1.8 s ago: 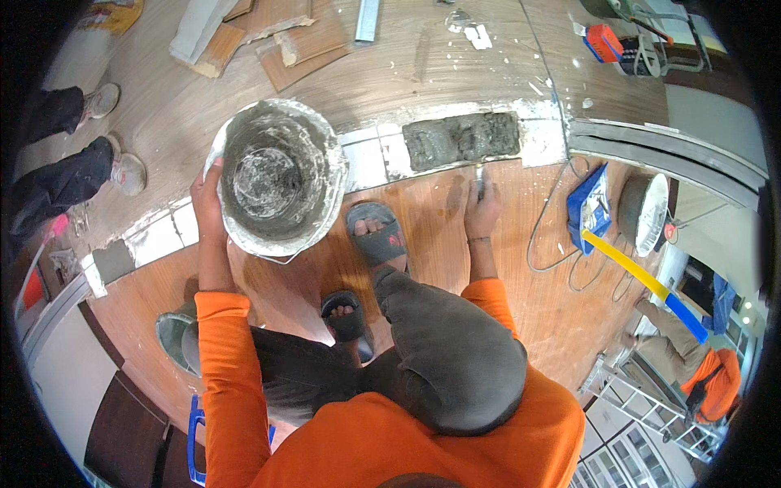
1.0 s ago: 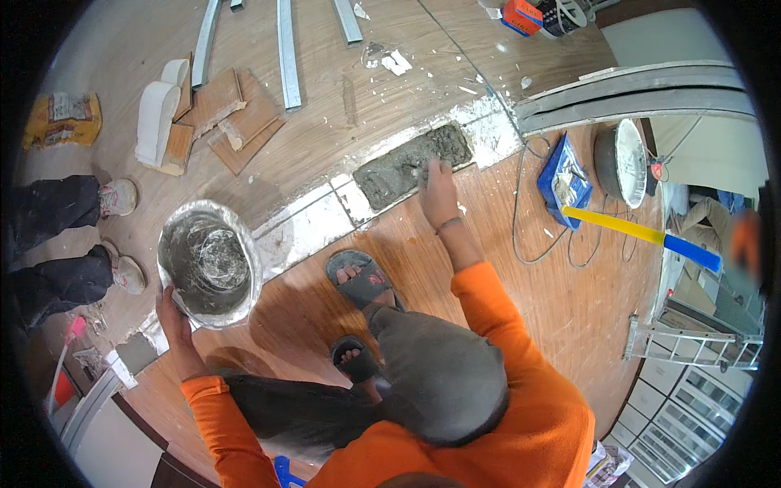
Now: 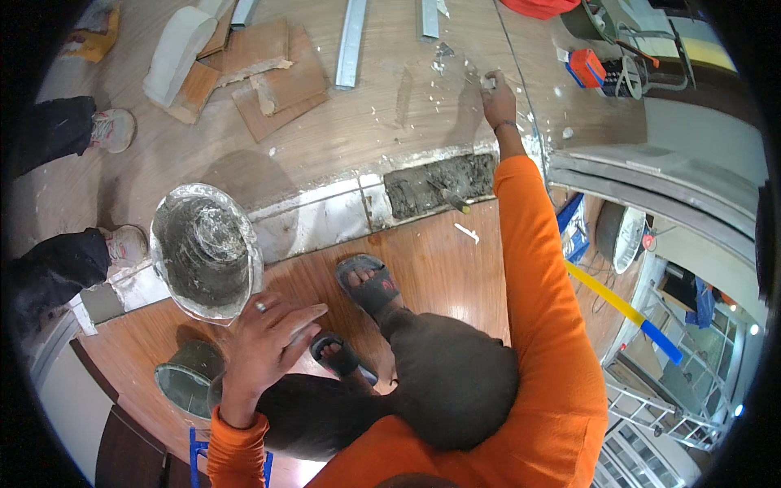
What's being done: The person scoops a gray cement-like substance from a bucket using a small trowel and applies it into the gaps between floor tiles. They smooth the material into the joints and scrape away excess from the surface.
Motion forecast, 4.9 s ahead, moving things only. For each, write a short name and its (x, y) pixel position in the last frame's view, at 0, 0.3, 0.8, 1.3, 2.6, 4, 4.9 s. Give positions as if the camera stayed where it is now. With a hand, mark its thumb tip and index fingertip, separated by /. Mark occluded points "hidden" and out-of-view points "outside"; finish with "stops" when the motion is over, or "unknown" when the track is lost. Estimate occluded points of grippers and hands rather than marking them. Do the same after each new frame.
tan tile shard: (488, 83) (494, 158) (462, 173) (462, 170) (453, 171) hidden hidden
white triangular tile shard: hidden hidden hidden hidden hidden (431, 173) (411, 179)
left hand: (309, 332)/(317, 311) (348, 338)/(358, 318) (374, 351)/(384, 332) (379, 340)/(385, 322) (431, 362)/(431, 347) (500, 314)/(501, 300) (480, 304)/(475, 299)
right hand: (479, 92)/(488, 75) (489, 159)/(497, 154) (465, 187)/(465, 175) (460, 189)/(452, 177) (457, 191)/(455, 189) (442, 175)/(443, 166) (430, 186)/(415, 178)

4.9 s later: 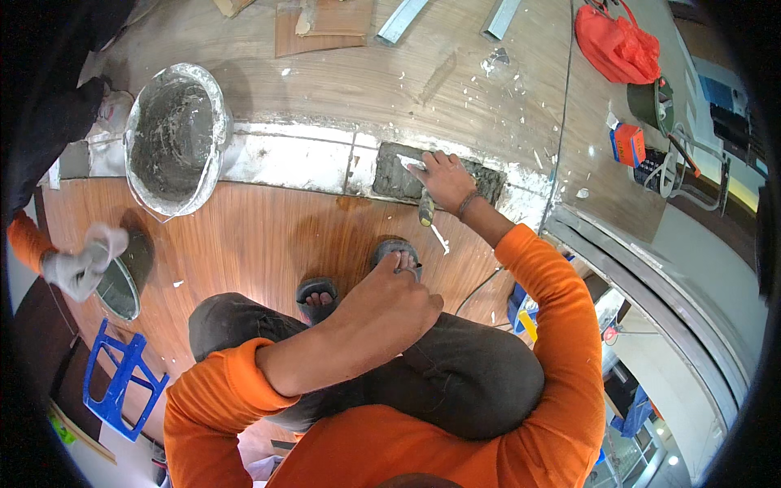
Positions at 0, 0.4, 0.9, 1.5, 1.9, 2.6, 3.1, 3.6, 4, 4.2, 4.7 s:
off-white tile shard: hidden hidden hidden hidden hidden hidden (521, 288) (554, 293) (517, 238) (501, 209) (492, 201)
left hand: (421, 316)/(417, 309) (419, 317)/(416, 306) (409, 304)/(406, 291) (332, 285)/(334, 272) (339, 272)/(351, 253) (402, 301)/(412, 287) (395, 291)/(402, 277) (397, 293)/(401, 276) (395, 295)/(396, 278) (389, 293)/(391, 276) (383, 294)/(384, 276)
right hand: (427, 180)/(416, 166) (427, 177)/(416, 165) (468, 160)/(469, 157) (568, 180)/(571, 182) (547, 173)/(549, 172) (533, 272)/(531, 271) (529, 287)/(539, 287) (562, 296)/(568, 297) (530, 248)/(534, 248) (511, 217)/(519, 214) (495, 209)/(504, 205)

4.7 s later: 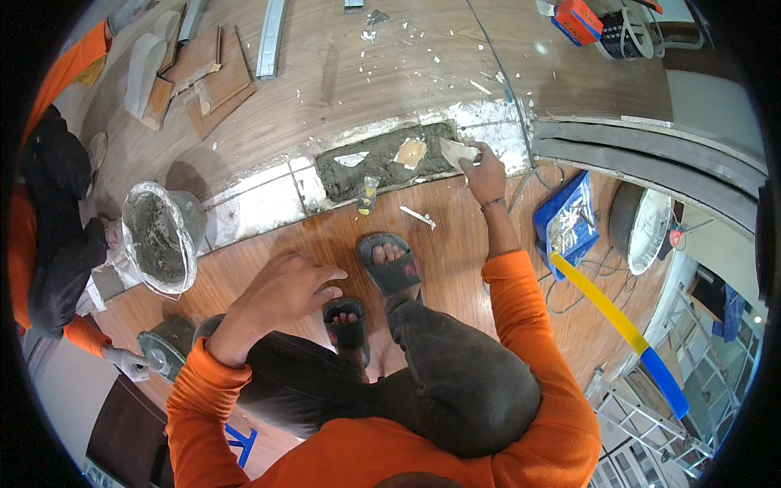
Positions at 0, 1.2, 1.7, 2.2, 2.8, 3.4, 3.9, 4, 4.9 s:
small yellow-handled trowel: (367, 195) (367, 195) (367, 195) (367, 195) (367, 195) (367, 195) (367, 195) (367, 195) (404, 181)
off-white tile shard: (458, 152) (440, 167) (452, 163) (448, 176) (450, 159) (449, 146) (442, 152) (445, 151) (438, 153)
left hand: (339, 294)/(341, 277) (421, 170)/(414, 160) (435, 167)/(426, 159) (428, 173)/(418, 165) (334, 174)/(329, 166) (326, 181)/(322, 180) (330, 182)/(324, 179) (333, 182)/(324, 180) (332, 174)/(322, 155)
right hand: (464, 159)/(473, 151) (435, 169)/(441, 161) (443, 165)/(455, 159) (437, 174)/(442, 167) (457, 159)/(464, 150) (450, 146)/(458, 142) (449, 146)/(459, 146) (447, 147)/(459, 145) (424, 191)/(419, 165)

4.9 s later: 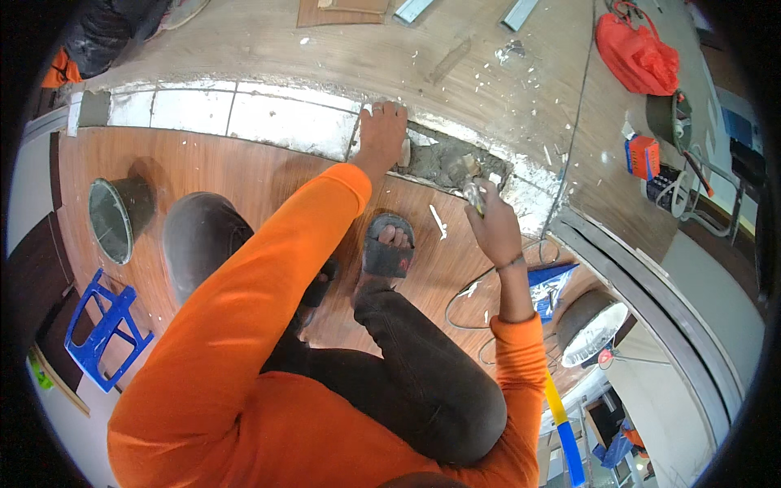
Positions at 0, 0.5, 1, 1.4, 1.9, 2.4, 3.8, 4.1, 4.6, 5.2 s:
small yellow-handled trowel: (473, 193) (430, 162) (433, 158) (451, 172) (471, 155) (428, 148) (428, 161) (434, 168) (470, 168) (471, 180)
left hand: (392, 139)/(396, 117) (383, 191)/(393, 182) (361, 264)/(367, 255) (351, 269)/(358, 258) (334, 273)/(339, 262) (330, 279)/(337, 265) (319, 283)/(327, 262) (320, 281)/(326, 256) (316, 280)/(316, 254) (317, 277)/(324, 247)
right hand: (471, 208)/(480, 185) (437, 181)/(434, 162) (444, 170)/(441, 157) (465, 174)/(462, 167) (476, 163)/(477, 152) (443, 156)/(442, 147) (428, 168)/(435, 156) (433, 173)/(439, 160) (470, 175)/(474, 161) (485, 191)/(486, 181)

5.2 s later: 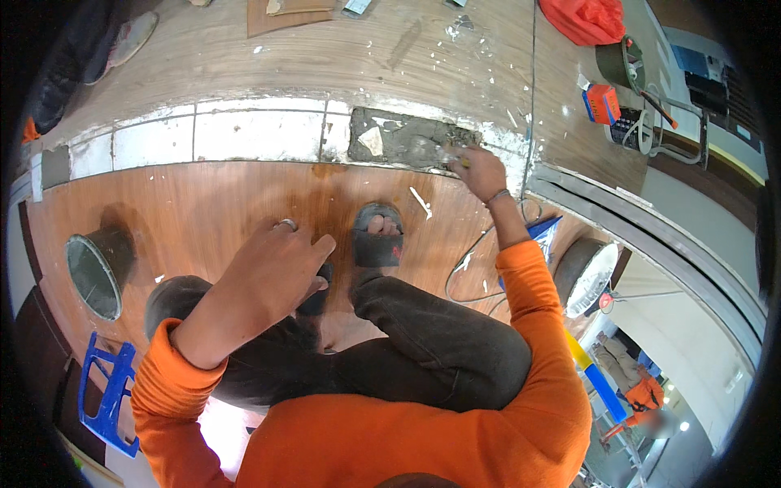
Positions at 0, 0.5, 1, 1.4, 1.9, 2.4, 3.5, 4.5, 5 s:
small yellow-handled trowel: (439, 154) (481, 159) (484, 149) (478, 157) (480, 162) (473, 153) (478, 160) (483, 158) (487, 143)
left hand: (317, 282)/(317, 250) (309, 271)/(310, 240) (308, 268)/(311, 235) (311, 264)/(315, 228) (312, 254)/(315, 221) (325, 226)/(326, 197) (324, 239)/(323, 205) (322, 238)/(323, 207) (318, 243)/(320, 210)
right hand: (456, 162)/(454, 152) (481, 162)/(486, 155) (488, 153)/(492, 154) (488, 159)/(492, 164) (486, 166)/(489, 166) (481, 154)/(483, 157) (483, 167)/(485, 163) (487, 160)/(491, 167) (501, 145)/(501, 148)

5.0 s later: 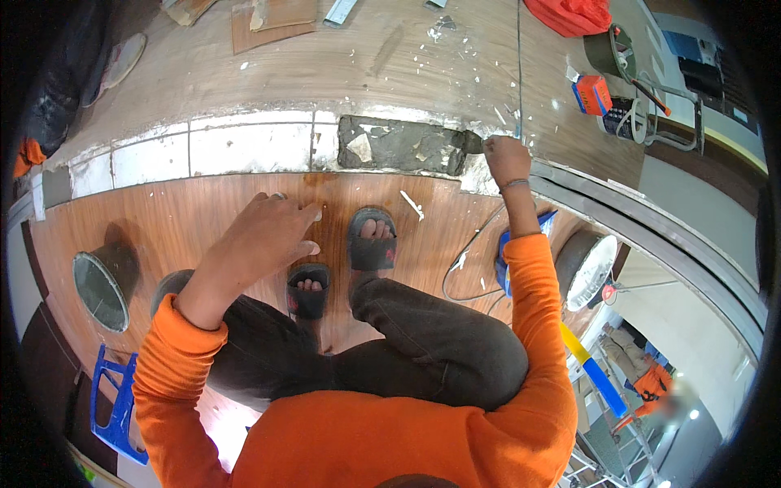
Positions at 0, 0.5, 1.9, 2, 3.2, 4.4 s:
small yellow-handled trowel: (477, 144) (465, 143) (405, 148) (404, 147) (435, 153) (454, 167)
right hand: (491, 145)/(492, 148) (486, 156)/(480, 145) (409, 150)/(409, 143) (408, 150)/(407, 143) (443, 152)/(445, 146) (457, 167)/(458, 163)

